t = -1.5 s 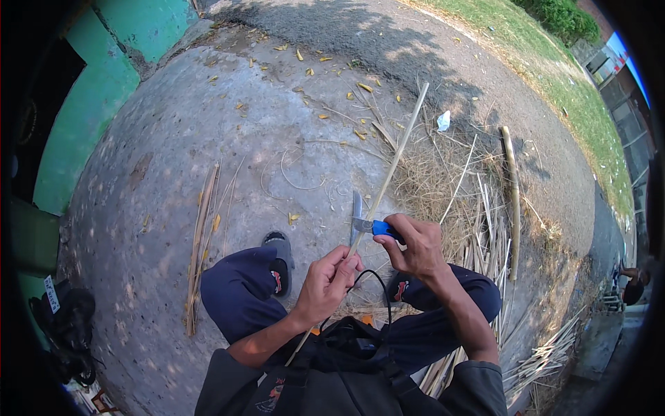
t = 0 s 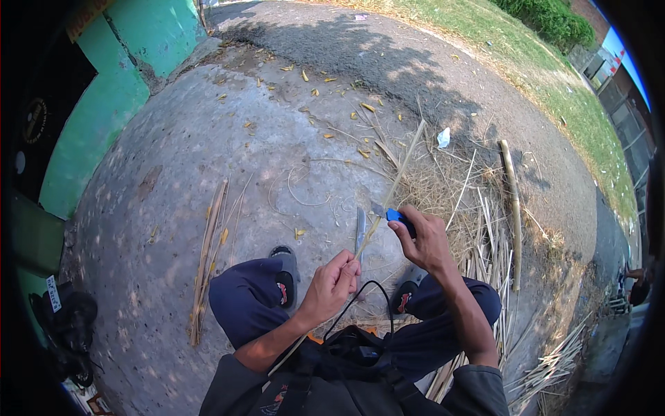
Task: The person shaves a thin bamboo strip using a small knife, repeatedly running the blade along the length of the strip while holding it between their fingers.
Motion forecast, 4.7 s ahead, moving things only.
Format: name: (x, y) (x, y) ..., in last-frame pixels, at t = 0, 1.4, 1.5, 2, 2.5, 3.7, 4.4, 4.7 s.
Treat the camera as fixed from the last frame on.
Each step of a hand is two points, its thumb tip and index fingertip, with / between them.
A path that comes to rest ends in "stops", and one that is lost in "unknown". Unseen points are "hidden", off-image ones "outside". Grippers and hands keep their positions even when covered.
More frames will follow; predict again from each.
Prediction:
blue-handled utility knife: (395, 216) (382, 240) (406, 212) (445, 188) (399, 212) (373, 249) (372, 244) (386, 220)
left hand: (355, 263)/(355, 273) (355, 262)/(350, 281) (356, 266)/(351, 284) (352, 269)/(358, 285) (354, 272)/(353, 287) (352, 260)/(358, 274) stops
right hand: (390, 224)/(398, 219) (381, 244)/(391, 235) (400, 221)/(410, 216) (439, 195)/(441, 196) (395, 221)/(404, 216) (368, 259)/(378, 247) (368, 254)/(379, 244) (382, 229)/(393, 224)

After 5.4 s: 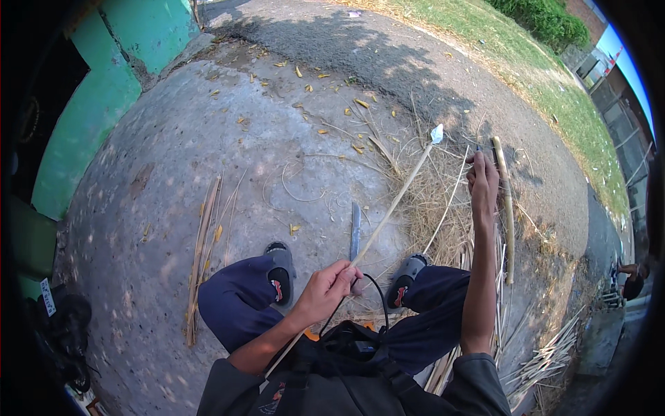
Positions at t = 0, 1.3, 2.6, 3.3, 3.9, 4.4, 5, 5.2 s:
thin bamboo strip: (373, 236) (380, 243) (385, 246) (370, 233) (362, 231) (361, 231) (364, 234) (369, 238)
blue-handled utility knife: (480, 158) (454, 177) (454, 185) (401, 215) (383, 222) (467, 170) (381, 227) (413, 193)
left hand: (354, 271)/(358, 280) (366, 271)/(368, 279) (372, 275)/(369, 269) (359, 258)/(357, 262) (353, 253)/(346, 257) (348, 258)/(347, 255) (354, 254)/(358, 260) (358, 256)/(359, 265)
right hand: (480, 154)/(469, 163) (452, 174)/(437, 174) (440, 182)/(437, 181) (400, 219)/(405, 211) (379, 230)/(392, 225) (465, 172)/(462, 178) (376, 236)/(387, 230) (399, 208)/(409, 207)

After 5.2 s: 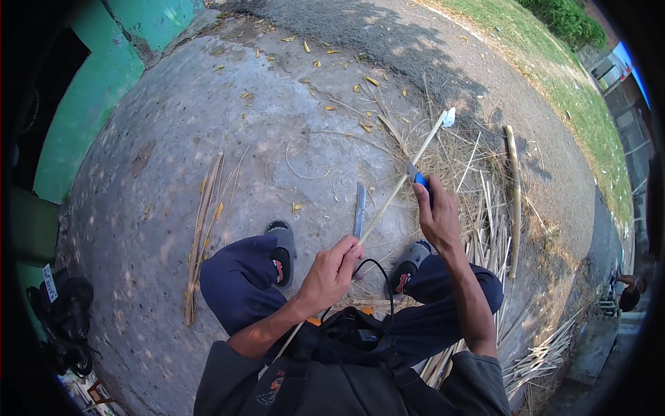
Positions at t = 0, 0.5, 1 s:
blue-handled utility knife: (420, 180) (384, 219) (442, 160)
right hand: (404, 195)/(415, 194) (378, 228)/(391, 222) (439, 163)/(447, 173)

